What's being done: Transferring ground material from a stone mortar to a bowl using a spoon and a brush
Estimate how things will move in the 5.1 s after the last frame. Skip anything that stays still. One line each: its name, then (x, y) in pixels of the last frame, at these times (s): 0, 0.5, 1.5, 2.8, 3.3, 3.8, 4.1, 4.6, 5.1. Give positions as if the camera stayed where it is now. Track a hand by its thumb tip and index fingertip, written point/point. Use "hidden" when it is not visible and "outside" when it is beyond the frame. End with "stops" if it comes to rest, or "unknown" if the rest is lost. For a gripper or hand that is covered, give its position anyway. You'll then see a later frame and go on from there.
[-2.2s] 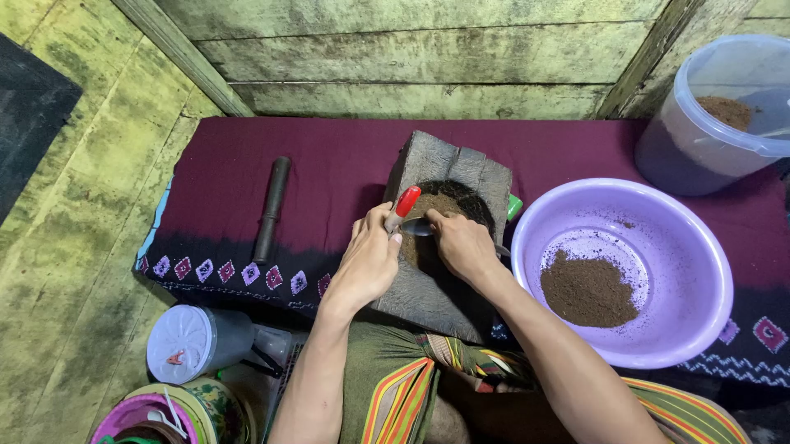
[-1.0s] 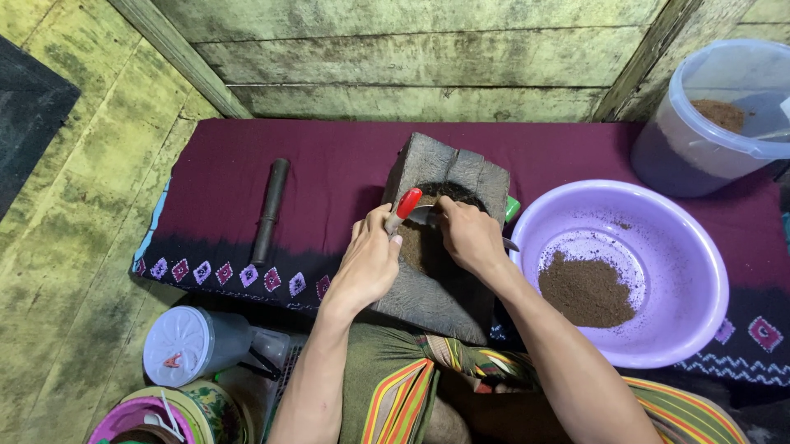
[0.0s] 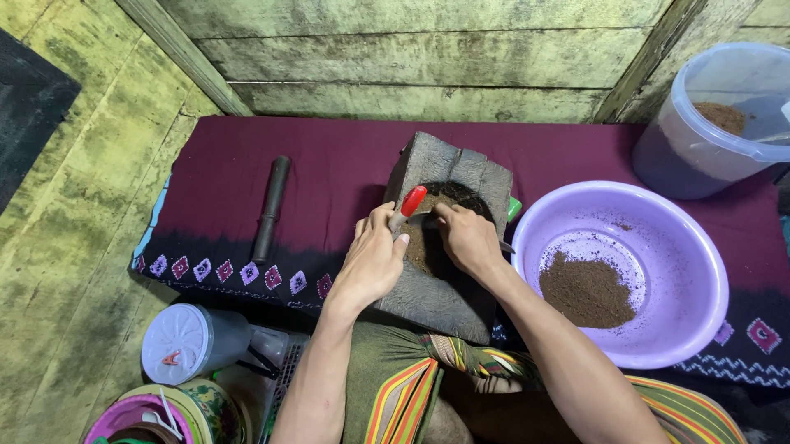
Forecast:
metal spoon: (438, 224) (455, 219) (449, 207) (447, 240) (452, 247) (457, 212) (449, 212) (446, 214) (449, 251)
right hand: (441, 219)/(437, 218) (457, 216)/(455, 218) (452, 205)/(449, 199) (455, 238)/(445, 234) (460, 248)/(459, 255) (462, 214)/(463, 208) (459, 215)/(453, 210) (454, 213)/(450, 211) (455, 251)/(450, 254)

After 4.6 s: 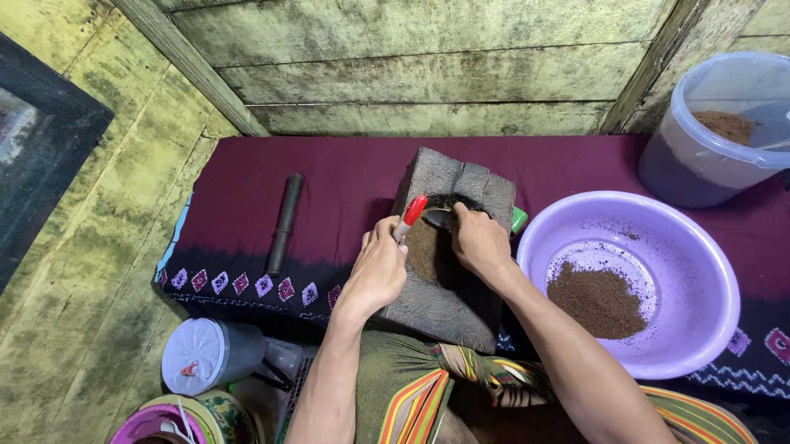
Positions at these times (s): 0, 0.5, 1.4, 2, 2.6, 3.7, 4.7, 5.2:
red-tipped wooden paintbrush: (402, 229) (401, 230) (373, 215) (381, 218) (385, 218) (395, 224) (376, 226) (386, 226)
metal spoon: (453, 226) (456, 261) (454, 256) (455, 253) (451, 251) (448, 249) (447, 225) (443, 236)
left hand: (403, 250)/(402, 231) (404, 250)/(403, 236) (395, 219)/(382, 209) (401, 231)/(387, 205) (402, 229)/(397, 205) (409, 233)/(408, 209) (399, 236)/(389, 209) (406, 240)/(398, 213)
right hand: (460, 224)/(457, 222) (462, 261)/(458, 265) (455, 258)/(456, 266) (463, 256)/(455, 259) (459, 249)/(454, 250) (450, 254)/(445, 243) (448, 226)/(451, 219) (449, 240)/(448, 228)

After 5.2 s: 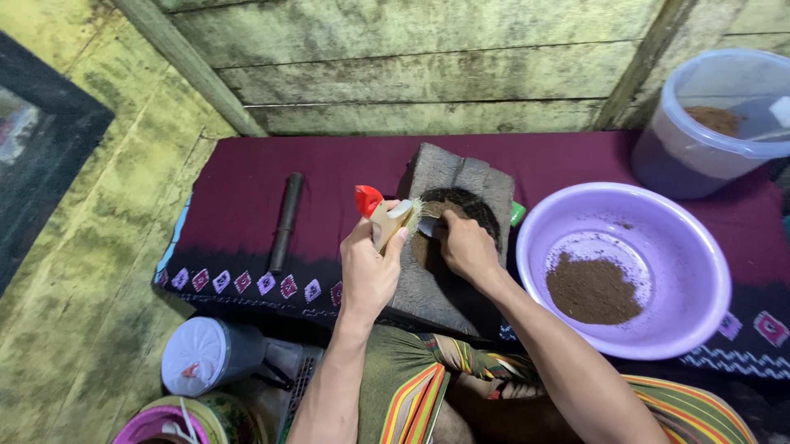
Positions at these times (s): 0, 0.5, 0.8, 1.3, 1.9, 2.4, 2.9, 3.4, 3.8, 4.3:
red-tipped wooden paintbrush: (386, 220) (380, 215) (389, 219) (407, 213) (398, 206) (404, 209) (412, 202) (423, 205) (414, 204) (402, 206)
metal spoon: (442, 231) (456, 225) (460, 219) (458, 225) (457, 235) (462, 236) (469, 232) (478, 230) (476, 228) (463, 234)
gray block mortar: (449, 237) (449, 237) (449, 237) (449, 237) (446, 239) (451, 242) (458, 238) (467, 237) (461, 238) (452, 238)
left hand: (406, 233)/(398, 207) (405, 226)/(397, 201) (409, 227)/(401, 203) (411, 218)/(422, 190) (416, 221)/(406, 203) (422, 226)/(415, 202) (426, 225)/(422, 197) (439, 230)/(430, 203) (430, 227)/(420, 204) (419, 222)/(413, 198)
right hand: (447, 235)/(446, 223) (461, 228)/(460, 219) (458, 223)/(462, 216) (454, 227)/(460, 218) (457, 236)/(466, 237) (461, 237)/(469, 237) (467, 233)/(476, 234) (480, 230)/(486, 232) (475, 228)/(481, 231) (463, 235)/(473, 241)

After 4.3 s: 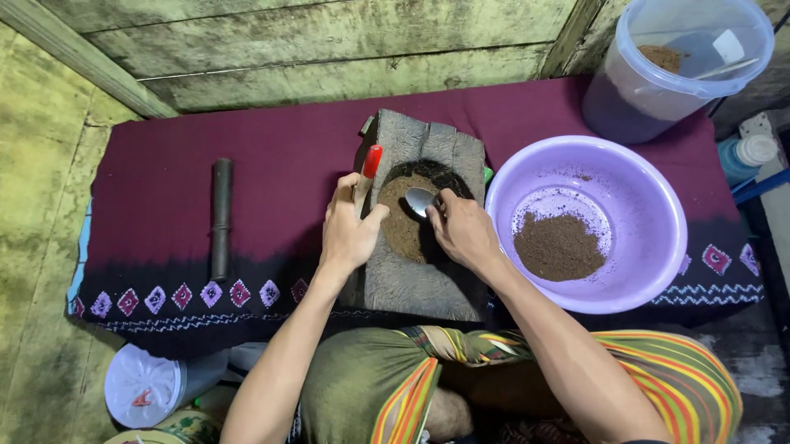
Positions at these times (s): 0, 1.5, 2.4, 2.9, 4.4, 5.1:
metal spoon: (432, 208) (429, 220) (436, 204) (438, 189) (420, 205) (419, 200)
gray block mortar: (422, 216) (427, 215) (421, 225) (428, 223) (429, 231) (422, 230)
left hand: (385, 205)/(373, 177) (394, 206)/(373, 184) (383, 210)/(366, 195) (387, 210)/(370, 199) (382, 205)/(368, 200) (380, 203)/(368, 190)
right hand: (433, 210)/(443, 213) (430, 224)/(437, 222) (433, 209)/(439, 199) (447, 191)/(446, 187) (434, 205)/(433, 204) (421, 202)/(429, 203)

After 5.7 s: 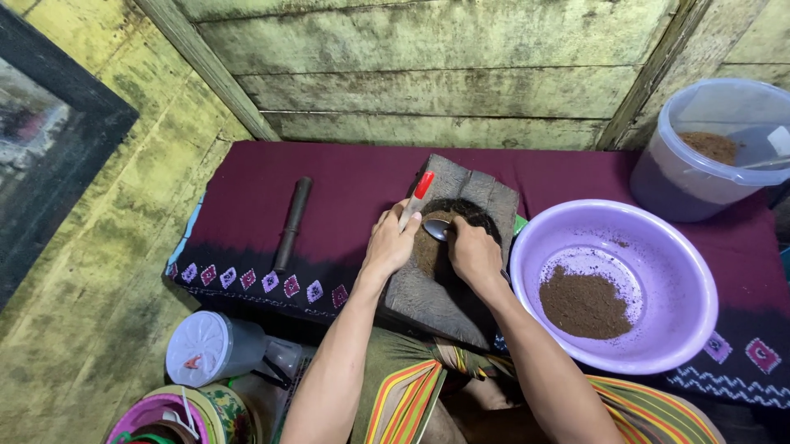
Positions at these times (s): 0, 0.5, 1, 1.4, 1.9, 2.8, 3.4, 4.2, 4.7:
red-tipped wooden paintbrush: (411, 208) (410, 211) (389, 211) (391, 208) (403, 209) (405, 210) (406, 214) (477, 224) (468, 223)
metal spoon: (449, 233) (449, 251) (452, 263) (459, 244) (482, 236) (475, 259) (465, 268) (586, 260) (618, 275)
left hand: (419, 217)/(412, 205) (417, 218)/(410, 207) (407, 212)/(394, 195) (409, 202)/(402, 187) (427, 219)/(415, 210) (424, 222)/(416, 218) (422, 224)/(415, 223) (464, 251)/(457, 241) (479, 230)/(472, 223)
right hand: (452, 234)/(454, 234) (454, 243)/(450, 250) (461, 259)/(463, 268) (461, 239)/(452, 237) (492, 235)/(489, 233) (481, 261)/(482, 261) (475, 277)/(483, 277) (587, 262)/(586, 272) (616, 271)/(614, 257)

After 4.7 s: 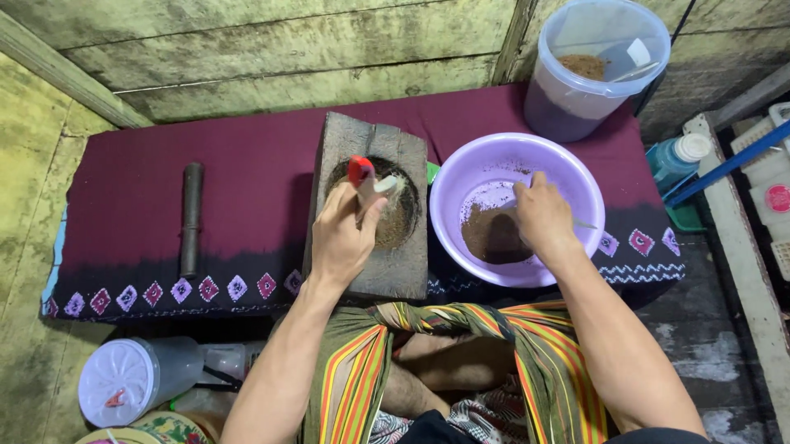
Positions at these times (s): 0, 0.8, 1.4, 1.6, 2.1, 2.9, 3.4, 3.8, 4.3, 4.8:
red-tipped wooden paintbrush: (372, 191) (300, 192) (296, 190) (296, 189) (290, 190) (287, 188) (290, 189) (294, 187) (307, 206) (371, 213)
metal spoon: (525, 211) (402, 210) (406, 230) (403, 218) (386, 220) (407, 203) (401, 220) (392, 229) (396, 230) (435, 201)
left hand: (383, 197)/(377, 191) (325, 195)/(312, 179) (322, 191)/(311, 179) (318, 189)/(311, 179) (305, 185)/(306, 179) (308, 185)/(307, 179) (312, 187)/(309, 180) (315, 187)/(311, 180) (332, 206)/(326, 221) (378, 231)/(361, 233)
right hand: (522, 207)/(519, 195) (408, 203)/(407, 202) (414, 223)/(408, 220) (408, 211)/(405, 208) (392, 219)/(388, 218) (403, 198)/(400, 197) (411, 220)/(407, 219) (402, 230)/(404, 231) (403, 237)/(414, 235) (436, 202)/(429, 199)

